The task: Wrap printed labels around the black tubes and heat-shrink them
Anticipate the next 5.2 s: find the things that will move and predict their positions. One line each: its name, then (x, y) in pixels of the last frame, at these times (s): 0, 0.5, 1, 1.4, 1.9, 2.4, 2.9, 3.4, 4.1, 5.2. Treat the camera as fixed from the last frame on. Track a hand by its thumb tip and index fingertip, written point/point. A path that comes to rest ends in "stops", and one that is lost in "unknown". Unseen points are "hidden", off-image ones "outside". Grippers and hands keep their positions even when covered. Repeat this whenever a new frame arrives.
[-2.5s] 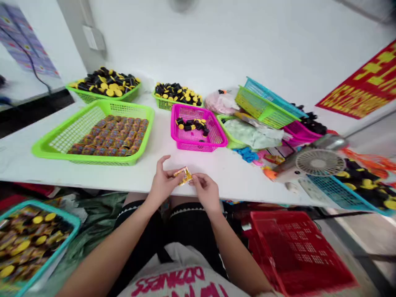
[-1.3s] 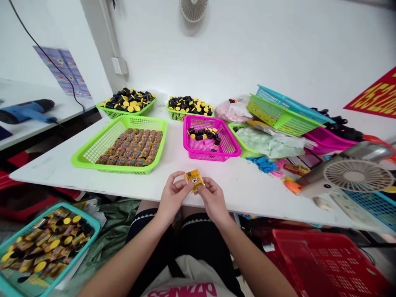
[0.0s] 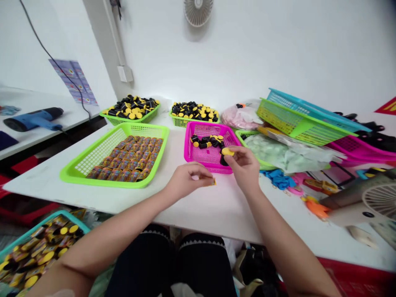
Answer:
black tube with yellow cap: (226, 157) (219, 168) (205, 170) (205, 168) (206, 170) (205, 172) (185, 178) (129, 134) hidden hidden
yellow printed label sleeve: (210, 180) (207, 174) (203, 170) (203, 168) (204, 171) (203, 174) (181, 179) (129, 135) hidden hidden
black tube with yellow cap: hidden hidden hidden hidden hidden hidden hidden hidden (235, 153) (227, 161)
left hand: (214, 182)/(213, 179) (205, 178)/(196, 154) (209, 178)/(195, 146) (207, 175)/(194, 152) (212, 178)/(200, 154) (212, 183)/(203, 157) (193, 184)/(192, 172) (135, 134)/(132, 132) (173, 179)/(184, 174) (208, 174)/(211, 168)
right hand: (226, 155)/(231, 150) (228, 162)/(233, 174) (213, 174)/(218, 175) (219, 173)/(215, 165) (208, 179)/(209, 165) (206, 180)/(206, 170) (200, 182)/(206, 162) (214, 147)/(217, 149) (234, 151)/(241, 149) (233, 157)/(222, 161)

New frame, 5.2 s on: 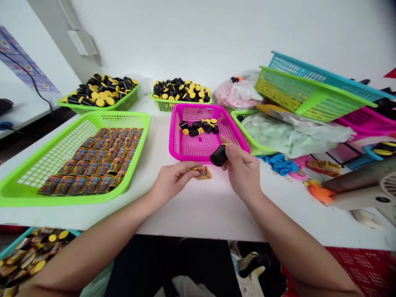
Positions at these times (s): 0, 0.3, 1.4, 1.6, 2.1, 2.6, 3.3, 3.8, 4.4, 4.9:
black tube with yellow cap: (220, 154) (212, 161) (188, 163) (186, 171) (183, 175) (178, 188) (70, 122) hidden hidden hidden
yellow printed label sleeve: (202, 172) (200, 167) (187, 166) (185, 174) (182, 178) (176, 191) (70, 123) hidden hidden hidden
left hand: (198, 172)/(201, 163) (195, 169)/(200, 161) (198, 170)/(176, 142) (202, 181)/(191, 148) (199, 183)/(184, 143) (197, 207)/(198, 161) (90, 123)/(80, 119) (112, 134)/(106, 134) (159, 194)/(171, 184) (157, 191)/(172, 182)
right hand: (229, 149)/(214, 154) (220, 152)/(216, 171) (194, 177)/(192, 157) (194, 182)/(187, 168) (188, 189)/(179, 176) (187, 205)/(177, 196) (211, 173)/(202, 173) (209, 173)/(204, 174) (182, 152)/(197, 160) (180, 167)/(188, 166)

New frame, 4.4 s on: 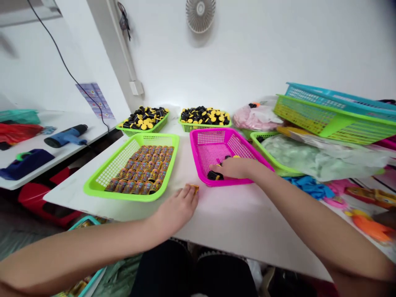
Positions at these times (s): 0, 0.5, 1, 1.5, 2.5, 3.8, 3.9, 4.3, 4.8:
black tube with yellow cap: hidden hidden (232, 175) (239, 176) (235, 179) (226, 191) (228, 194) (225, 195) (220, 204)
yellow printed label sleeve: hidden hidden hidden (226, 195) (224, 186) (225, 194) (226, 197) (223, 198) (217, 207)
left hand: (188, 201)/(196, 195) (184, 200)/(197, 194) (179, 200)/(188, 199) (222, 198)/(226, 193) (227, 192)/(228, 180) (244, 201)/(236, 175) (245, 205)/(240, 176) (232, 203)/(225, 168) (237, 223)/(238, 184)
right hand: (207, 168)/(220, 175) (204, 180)/(211, 180) (233, 178)/(245, 178) (244, 179)/(241, 168) (238, 182)/(233, 172) (226, 205)/(230, 187) (227, 206)/(232, 189) (225, 206)/(227, 196) (225, 217)/(221, 205)

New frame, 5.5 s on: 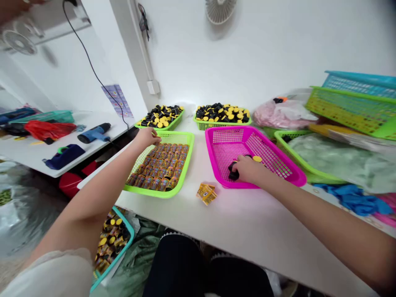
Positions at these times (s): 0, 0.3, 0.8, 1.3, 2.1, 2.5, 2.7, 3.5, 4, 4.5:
black tube with yellow cap: hidden (243, 157) (262, 170) (257, 175) (267, 180) (256, 181) (256, 181) (245, 187) (239, 183) (238, 197)
yellow printed label sleeve: hidden hidden hidden (212, 186) (243, 182) (242, 182) (243, 182) (242, 187) (236, 185) (235, 200)
left hand: (160, 140)/(156, 137) (160, 147)/(157, 147) (205, 205)/(212, 201) (207, 198)/(219, 192) (240, 182)/(239, 187) (241, 185)/(249, 180) (243, 187)/(252, 177) (246, 197)/(248, 182) (251, 194)/(246, 183) (262, 222)/(258, 211)
right hand: (234, 179)/(231, 174) (240, 165)/(236, 156) (258, 177)/(265, 166) (256, 183)/(266, 168) (278, 180)/(270, 172) (259, 185)/(258, 173) (260, 185)/(258, 173) (251, 192)/(250, 184) (247, 200)/(253, 178) (238, 215)/(240, 195)

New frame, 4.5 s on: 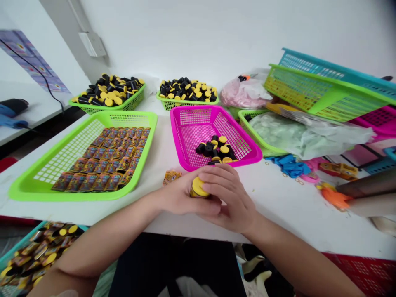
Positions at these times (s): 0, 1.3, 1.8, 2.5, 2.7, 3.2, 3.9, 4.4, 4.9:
black tube with yellow cap: (199, 187) (196, 188) (164, 170) (145, 125) (146, 126) stops
yellow printed label sleeve: (196, 191) (194, 191) (162, 172) (152, 144) (151, 139) (148, 129) stops
black tube with yellow cap: hidden hidden hidden (205, 141) (213, 139) (258, 132) (246, 143) (235, 153) (229, 157)
yellow printed label sleeve: hidden hidden hidden hidden hidden hidden (213, 158) (215, 166) (213, 164)
left hand: (223, 211)/(220, 198) (214, 207)/(224, 171) (171, 181)/(167, 163) (149, 123)/(146, 123) (151, 124)/(147, 124) (163, 191)/(179, 181) (211, 161)/(210, 157) (212, 165)/(207, 140) (212, 164)/(203, 134)
right hand: (200, 205)/(200, 186) (201, 204)/(196, 191) (211, 165)/(210, 149) (199, 147)/(197, 143) (214, 135)/(210, 131) (254, 134)/(261, 119) (242, 145)/(246, 131) (243, 153)/(238, 141) (235, 154)/(229, 144)

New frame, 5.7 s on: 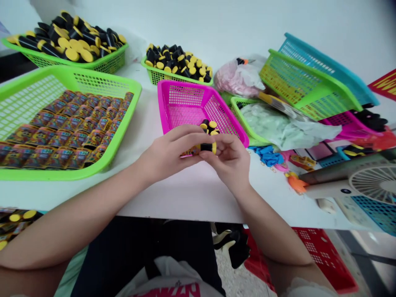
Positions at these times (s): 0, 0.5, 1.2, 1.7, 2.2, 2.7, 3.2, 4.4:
black tube with yellow cap: (206, 147) (204, 147) (197, 154) (192, 161) (188, 164) (81, 78) hidden hidden
yellow printed label sleeve: (194, 149) (194, 149) (194, 158) (190, 164) (186, 166) (77, 80) hidden hidden
black tube with yellow cap: hidden hidden hidden hidden hidden (204, 134) (205, 121) (236, 119)
left hand: (204, 155)/(210, 143) (199, 155)/(206, 138) (213, 169)/(199, 140) (209, 176)/(201, 146) (207, 180)/(204, 145) (97, 82)/(85, 87) (126, 90)/(117, 86) (168, 166)/(182, 162)
right hand: (202, 155)/(211, 141) (209, 152)/(208, 140) (192, 167)/(198, 148) (188, 179)/(190, 161) (188, 175)/(184, 170) (199, 139)/(197, 135) (199, 125)/(195, 114) (236, 122)/(245, 116)

